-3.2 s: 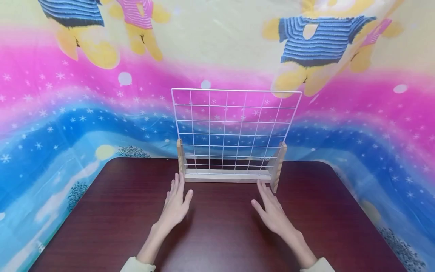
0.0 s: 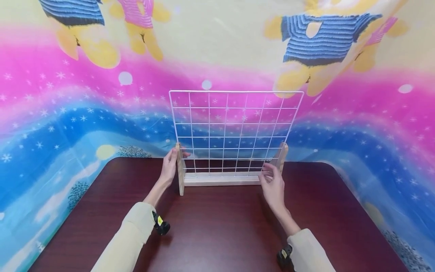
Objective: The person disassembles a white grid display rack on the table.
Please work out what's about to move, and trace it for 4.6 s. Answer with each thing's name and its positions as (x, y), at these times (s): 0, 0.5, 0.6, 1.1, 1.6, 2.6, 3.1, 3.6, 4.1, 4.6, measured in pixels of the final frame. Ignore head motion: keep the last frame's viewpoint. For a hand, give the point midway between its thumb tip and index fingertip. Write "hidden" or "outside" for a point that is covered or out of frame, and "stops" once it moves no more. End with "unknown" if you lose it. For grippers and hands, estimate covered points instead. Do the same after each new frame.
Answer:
right hand: (264, 169) (265, 159) (265, 158) (262, 153) (262, 150) (259, 149) stops

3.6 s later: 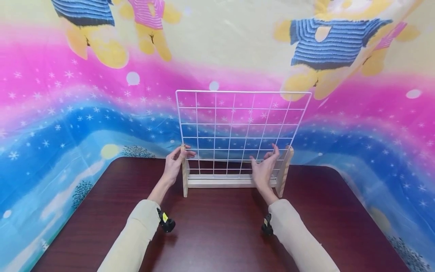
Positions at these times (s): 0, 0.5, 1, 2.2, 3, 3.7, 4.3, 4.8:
white wire grid panel: (239, 138) (238, 138) (238, 137) (238, 134) (238, 131) (239, 128) (239, 127) (239, 125)
right hand: (264, 150) (263, 149) (264, 149) (264, 148) (265, 145) (266, 142) stops

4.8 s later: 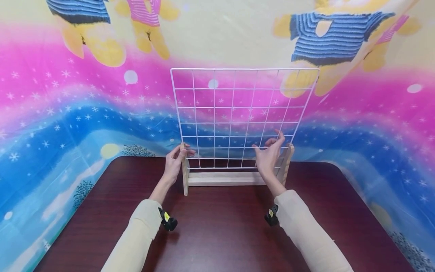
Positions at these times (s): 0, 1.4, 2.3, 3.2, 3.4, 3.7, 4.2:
white wire grid panel: (239, 122) (240, 118) (240, 114) (240, 109) (245, 106) (244, 105) (246, 98)
right hand: (267, 137) (268, 133) (269, 129) (270, 124) (271, 123) (271, 121) (273, 117)

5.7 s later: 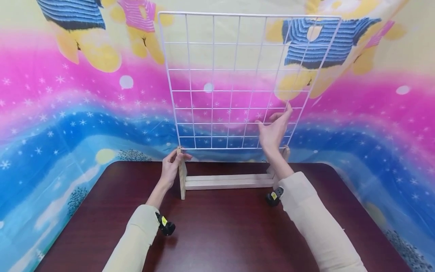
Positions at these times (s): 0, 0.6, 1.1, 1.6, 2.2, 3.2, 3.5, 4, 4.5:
white wire grid panel: (241, 91) (244, 91) (250, 99) (255, 113) (267, 125) (278, 158) (280, 169) (284, 182) (282, 190)
wooden rack stand: (230, 181) (229, 182) (230, 182) (230, 183) (226, 185) (217, 187) (217, 186) (215, 187) (212, 188)
left hand: (186, 152) (186, 152) (187, 151) (185, 154) (179, 161) (170, 171) (171, 173) (170, 178) (167, 185)
right hand: (272, 108) (275, 108) (281, 117) (286, 129) (295, 143) (309, 164) (311, 171) (318, 181) (316, 186)

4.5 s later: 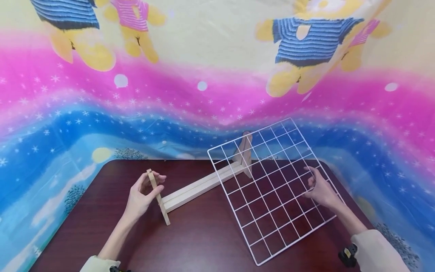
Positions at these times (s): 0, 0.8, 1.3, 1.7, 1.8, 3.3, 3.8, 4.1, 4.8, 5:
white wire grid panel: (275, 186) (271, 204) (269, 214) (267, 217) (266, 217) stops
wooden rack stand: (206, 184) (198, 191) (193, 193) (192, 194) (191, 195) (185, 198) stops
left hand: (162, 181) (152, 192) (148, 199) (147, 205) (146, 206) (141, 216) (137, 213) (136, 217) (137, 219) (136, 221)
right hand: (308, 182) (303, 194) (297, 200) (293, 200) (292, 200) (285, 204) (286, 236) stops

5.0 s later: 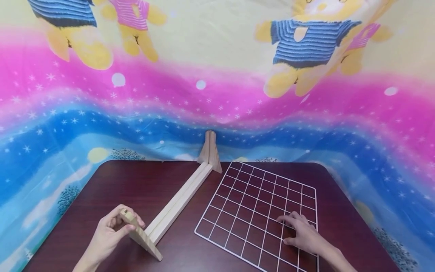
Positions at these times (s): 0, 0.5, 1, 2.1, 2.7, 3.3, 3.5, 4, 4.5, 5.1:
white wire grid panel: (260, 214) (259, 211) (257, 210) (251, 207) (249, 206) (247, 204) stops
wooden rack stand: (184, 198) (181, 198) (178, 198) (172, 200) (170, 201) (167, 202) (166, 202) stops
left hand: (137, 222) (137, 225) (136, 227) (135, 233) (135, 237) (135, 240) stops
right hand: (282, 233) (281, 230) (279, 227) (274, 219) (271, 217) (268, 215) stops

